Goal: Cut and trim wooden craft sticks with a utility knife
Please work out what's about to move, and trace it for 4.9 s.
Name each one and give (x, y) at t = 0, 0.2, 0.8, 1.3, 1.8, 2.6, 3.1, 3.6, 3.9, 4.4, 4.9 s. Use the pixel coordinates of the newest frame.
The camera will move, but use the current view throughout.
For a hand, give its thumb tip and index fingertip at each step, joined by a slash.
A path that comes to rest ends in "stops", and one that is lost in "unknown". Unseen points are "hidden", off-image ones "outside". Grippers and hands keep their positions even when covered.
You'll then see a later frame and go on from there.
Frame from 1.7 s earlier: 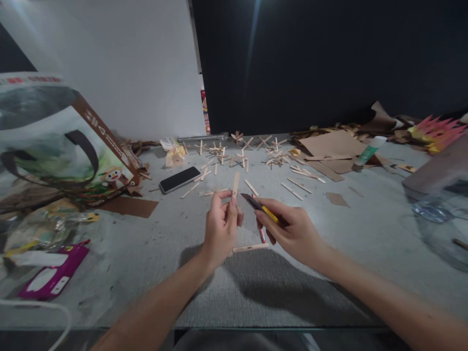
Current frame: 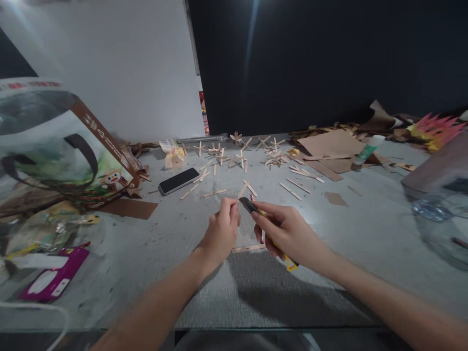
black and yellow utility knife: (267, 228) (268, 231) (265, 237) (276, 205) (270, 207) (262, 201) (256, 208) stops
wooden craft stick: (240, 195) (240, 195) (238, 192) (242, 196) (244, 205) (228, 198) (248, 199) stops
left hand: (238, 207)/(238, 208) (238, 207)/(237, 209) (237, 201)/(234, 207) (241, 197)/(238, 207) (243, 197)/(240, 212) (235, 194)/(234, 204) (244, 203)/(244, 213) (246, 203)/(247, 214) stops
right hand: (251, 214)/(243, 221) (249, 214)/(242, 221) (247, 212)/(236, 214) (260, 197)/(257, 194) (254, 199)/(265, 212) (259, 206)/(252, 206) (257, 211)/(242, 203) stops

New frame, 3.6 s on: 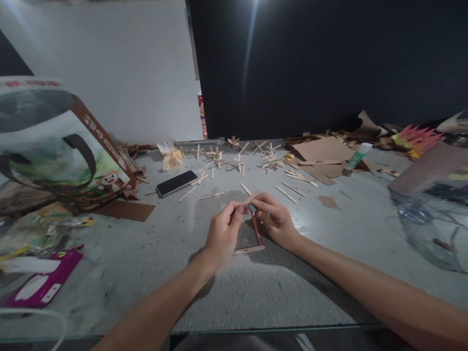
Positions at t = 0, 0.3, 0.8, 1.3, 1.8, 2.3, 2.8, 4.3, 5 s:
black and yellow utility knife: (256, 212) (256, 212) (255, 211) (255, 211) (255, 211) (255, 211) (255, 211) (255, 211) (263, 198)
wooden craft stick: (247, 202) (247, 202) (247, 202) (246, 202) (247, 202) (247, 202) (248, 202) (248, 202) (232, 193)
left hand: (245, 205)/(246, 216) (245, 206)/(246, 217) (246, 206)/(247, 217) (245, 207)/(246, 216) (246, 207)/(246, 217) (245, 207)/(246, 218) (249, 208)/(249, 218) (249, 210)/(249, 220) (232, 196)/(234, 207)
right hand: (256, 212)/(243, 206) (257, 211)/(243, 206) (256, 212)/(244, 208) (257, 212)/(243, 208) (257, 213)/(244, 209) (257, 212)/(244, 207) (258, 213)/(243, 207) (257, 213)/(241, 207) (264, 201)/(253, 201)

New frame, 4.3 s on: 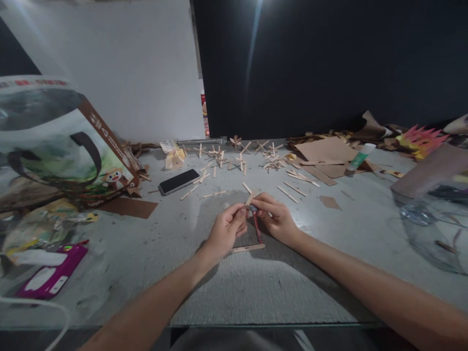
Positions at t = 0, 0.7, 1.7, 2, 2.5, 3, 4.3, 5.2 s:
black and yellow utility knife: (256, 210) (264, 197) (259, 215) (260, 220) (263, 228) (264, 233) (264, 233) (263, 237)
wooden craft stick: (249, 201) (233, 191) (239, 193) (240, 194) stops
left hand: (250, 208)/(249, 219) (233, 194)/(236, 205) (238, 203)/(234, 206) (236, 205)/(234, 208) (235, 207)/(234, 208) (234, 210)/(235, 211) (236, 204)/(237, 204) (235, 209)/(236, 210)
right hand: (258, 211)/(242, 205) (265, 200)/(254, 199) (250, 214)/(250, 223) (249, 214)/(253, 226) (248, 214)/(251, 225) (245, 216)/(252, 227) (246, 212)/(245, 224) (243, 215)/(247, 225)

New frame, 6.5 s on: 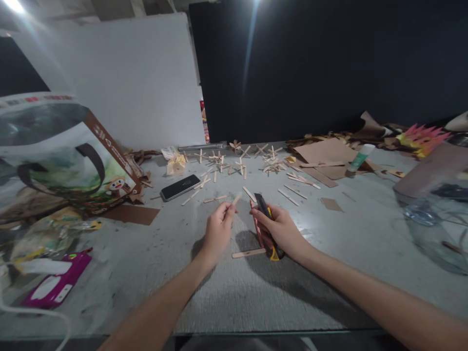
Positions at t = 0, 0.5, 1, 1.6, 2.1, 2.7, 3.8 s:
black and yellow utility knife: (267, 218) (266, 219) (266, 220) (266, 221) (261, 211) (262, 218) (251, 223)
wooden craft stick: (235, 201) (233, 196) (232, 195) (234, 196) (233, 219) (236, 225) (238, 225)
red pencil: (257, 225) (257, 225) (257, 225) (257, 225) (257, 225) (257, 204) (264, 202)
left hand: (236, 204)/(236, 215) (234, 201)/(238, 204) (234, 204)/(230, 209) (234, 202)/(233, 213) (236, 220)/(230, 232) (239, 227)/(239, 213) (244, 239)/(242, 219)
right hand: (250, 209)/(256, 216) (250, 209)/(254, 217) (251, 208)/(252, 217) (252, 207)/(251, 218) (253, 213)/(252, 213) (258, 223)/(258, 223) (253, 225)/(257, 225)

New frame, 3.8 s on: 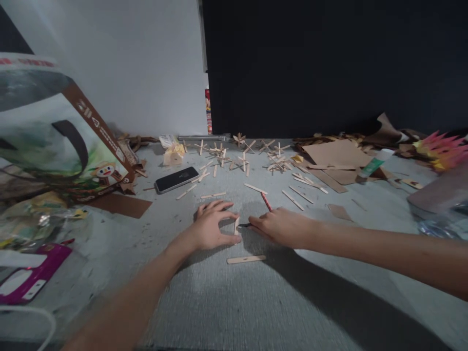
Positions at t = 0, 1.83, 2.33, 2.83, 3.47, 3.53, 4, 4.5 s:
right hand: (252, 228)/(256, 228) (248, 231)/(253, 231) (249, 231)/(255, 233) (246, 231)/(255, 230) (247, 231)/(253, 230) (247, 231)/(253, 230) (248, 231)/(253, 228) (262, 226)/(259, 232)

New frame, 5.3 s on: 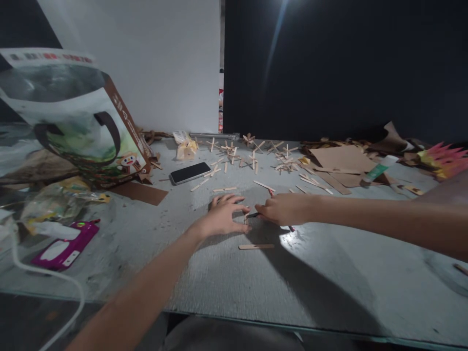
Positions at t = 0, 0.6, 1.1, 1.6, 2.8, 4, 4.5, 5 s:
right hand: (262, 217)/(261, 215) (269, 218)/(247, 213) (266, 213)/(249, 215) (265, 220)/(253, 215) (269, 223)/(259, 223) (267, 223)/(258, 221) unknown

